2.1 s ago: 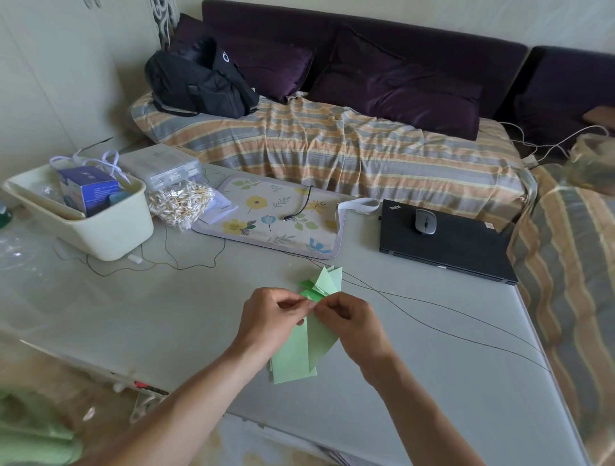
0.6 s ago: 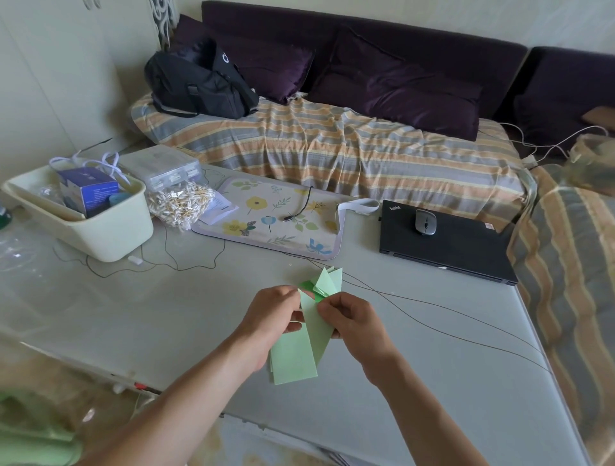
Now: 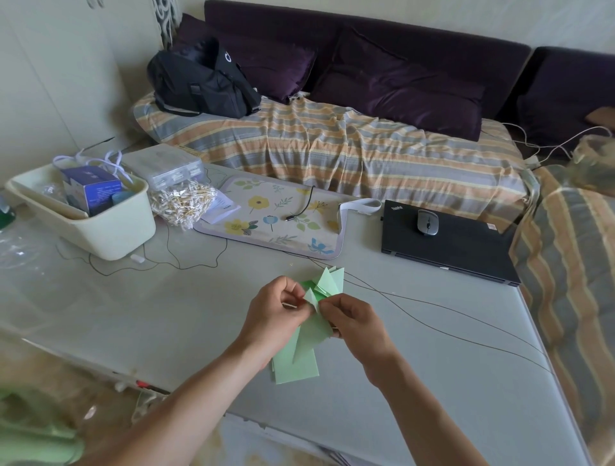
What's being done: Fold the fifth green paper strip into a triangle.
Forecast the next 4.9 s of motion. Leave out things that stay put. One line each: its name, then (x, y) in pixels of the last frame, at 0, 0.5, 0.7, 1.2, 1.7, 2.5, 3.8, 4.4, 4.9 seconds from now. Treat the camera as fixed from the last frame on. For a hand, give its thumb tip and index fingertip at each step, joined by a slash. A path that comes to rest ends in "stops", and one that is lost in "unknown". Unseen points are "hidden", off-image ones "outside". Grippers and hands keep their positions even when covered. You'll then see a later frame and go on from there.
light green paper strip: (312, 331) (312, 337) (313, 338) (313, 344) (322, 347) (324, 347) (314, 338) (315, 343) (306, 326)
left hand: (310, 308)/(304, 300) (320, 313)/(312, 312) (321, 315)/(314, 309) (304, 320)/(312, 310) (303, 315)/(311, 321) (309, 316)/(314, 318) (308, 306)/(307, 313) (312, 306)/(306, 313) (295, 292)/(292, 298)
right hand: (322, 306)/(318, 317) (318, 315)/(306, 318) (321, 313)/(309, 319) (323, 316)/(309, 306) (319, 316)/(321, 315) (326, 319)/(325, 308) (322, 314)/(320, 322) (315, 311)/(316, 321) (325, 314)/(322, 323)

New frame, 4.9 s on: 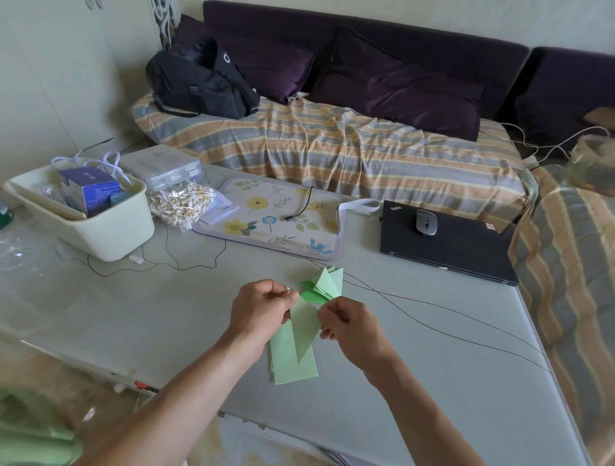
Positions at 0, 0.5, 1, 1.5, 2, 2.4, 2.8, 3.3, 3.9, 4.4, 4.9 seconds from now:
light green paper strip: (305, 327) (304, 335) (312, 337) (297, 350) (294, 351) (294, 353) (302, 347) (303, 340) (303, 342) (305, 339) (311, 340)
left hand: (294, 293)/(291, 299) (308, 309)/(303, 315) (310, 322)/(308, 325) (304, 325)/(307, 331) (299, 322)/(300, 331) (297, 326)/(306, 332) (308, 321)/(297, 331) (301, 322)/(299, 326) (316, 322)/(296, 321) (313, 317)/(298, 319) (307, 318)/(295, 318)
right hand: (324, 315)/(321, 323) (320, 317)/(315, 318) (326, 309)/(324, 314) (315, 331)/(315, 334) (309, 327)/(321, 333) (308, 333)/(315, 336) (317, 328)/(322, 333) (322, 329)/(319, 331) (309, 326)/(314, 331) (314, 320)/(316, 325) (315, 320)/(318, 326)

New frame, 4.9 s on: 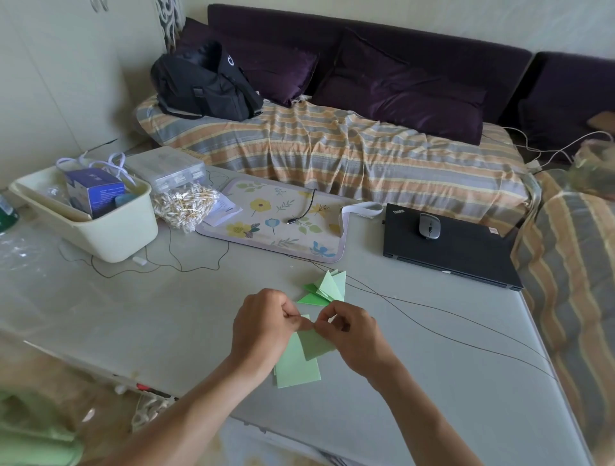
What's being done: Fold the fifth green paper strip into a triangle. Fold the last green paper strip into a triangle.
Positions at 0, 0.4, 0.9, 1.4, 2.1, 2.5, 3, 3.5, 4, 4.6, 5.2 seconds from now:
light green paper strip: (314, 343) (318, 349) (313, 336) (312, 335) (321, 335) (316, 354) (312, 336) (314, 325) (336, 286) (330, 283) (330, 283)
light green paper strip: (296, 365) (296, 365) (296, 365) (296, 365) (296, 365) (296, 365) (296, 365) (296, 365) (296, 365) (282, 354) (303, 372)
left hand: (310, 321)/(299, 321) (310, 326)/(304, 327) (287, 313)/(295, 318) (304, 317)/(303, 322) (318, 326)/(301, 331) (310, 319)/(312, 323) (297, 303)/(300, 309) (300, 307)/(294, 301) (291, 379)/(299, 332) (286, 379)/(298, 334) (290, 363)/(307, 333)
right hand: (318, 323)/(321, 329) (310, 327)/(318, 330) (324, 325)/(325, 331) (330, 322)/(328, 327) (323, 315)/(322, 319) (318, 324)/(317, 330) (326, 321)/(325, 329) (336, 327)/(332, 328) (354, 301)/(351, 298) (335, 317)/(324, 313) (307, 344)/(313, 355)

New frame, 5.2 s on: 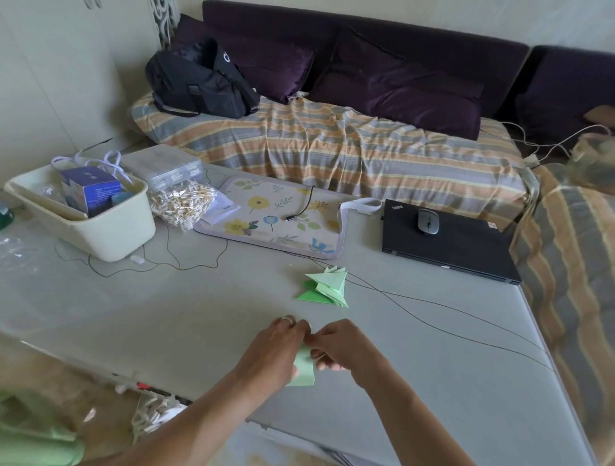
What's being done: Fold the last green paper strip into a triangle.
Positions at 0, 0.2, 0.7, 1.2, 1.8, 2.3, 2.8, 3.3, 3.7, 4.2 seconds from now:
light green paper strip: (303, 367) (306, 369) (311, 342) (336, 345) (336, 351) (340, 355) (342, 337) (344, 337) (346, 335) (355, 341)
left hand: (290, 359)/(307, 329) (291, 362)/(308, 327) (284, 320)/(283, 316) (296, 317)/(298, 318) (303, 292)/(308, 301) (315, 318)/(309, 327) (324, 318)/(319, 317) (322, 306)/(327, 301) (320, 301)/(322, 297) (320, 312)/(324, 310)
right hand: (307, 340)/(313, 351) (305, 348)/(307, 354) (324, 327)/(329, 328) (336, 319)/(341, 320) (332, 333)/(331, 334) (340, 320)/(334, 309) (330, 318)/(335, 322) (338, 313)/(337, 320) (336, 307)/(340, 300) (327, 308)/(333, 325)

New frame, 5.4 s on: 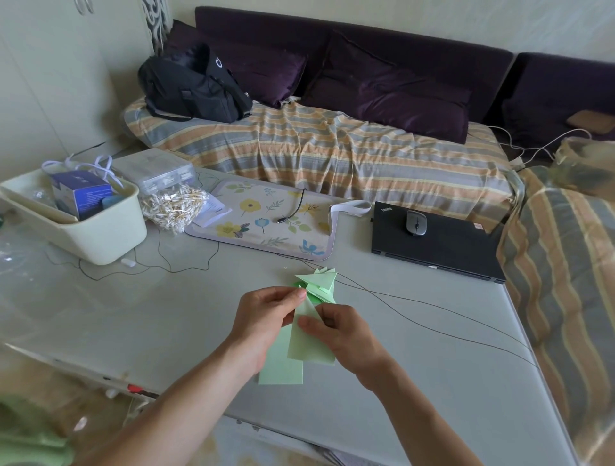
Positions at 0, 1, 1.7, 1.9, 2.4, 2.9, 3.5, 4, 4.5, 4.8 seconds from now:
light green paper strip: (309, 335) (317, 329) (319, 341) (317, 341) (315, 337) (316, 331) (304, 313) (322, 331) (318, 304) (308, 314)
left hand: (305, 292)/(304, 293) (308, 302)/(310, 307) (310, 318)/(311, 326) (307, 317)/(302, 330) (305, 308)/(308, 318) (310, 308)/(310, 316) (295, 303)/(294, 313) (298, 327)/(299, 324) (310, 330)/(305, 328) (292, 304)/(295, 307)
right hand: (301, 318)/(303, 331) (310, 308)/(322, 329) (329, 299)/(324, 308) (328, 298)/(323, 309) (320, 300)/(318, 314) (320, 303)/(321, 318) (318, 313)/(315, 320) (331, 312)/(328, 302) (321, 315)/(326, 306) (318, 325)/(316, 319)

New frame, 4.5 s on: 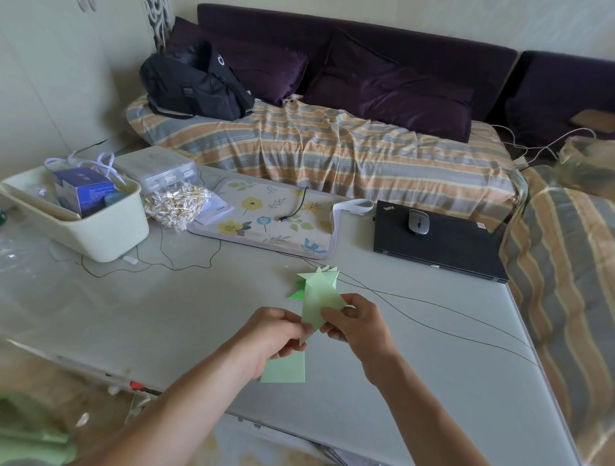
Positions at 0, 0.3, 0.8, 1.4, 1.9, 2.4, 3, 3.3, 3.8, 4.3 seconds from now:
light green paper strip: (320, 303) (311, 313) (312, 309) (318, 318) (320, 323) stops
left hand: (312, 329)/(307, 326) (294, 303)/(297, 305) (293, 303)/(297, 303) (304, 290)/(302, 302) (309, 306)/(307, 303) (307, 301)/(308, 303) (303, 296)/(303, 298) (298, 294)/(299, 297) (302, 301)/(297, 298) (307, 304)/(304, 298)
right hand: (324, 313)/(329, 304) (321, 323)/(319, 318) (320, 314)/(317, 302) (333, 316)/(315, 307) (326, 301)/(320, 308) (317, 311)/(316, 317) (322, 309)/(318, 318) (319, 304)/(324, 321) (321, 310)/(323, 318) (322, 306)/(323, 312)

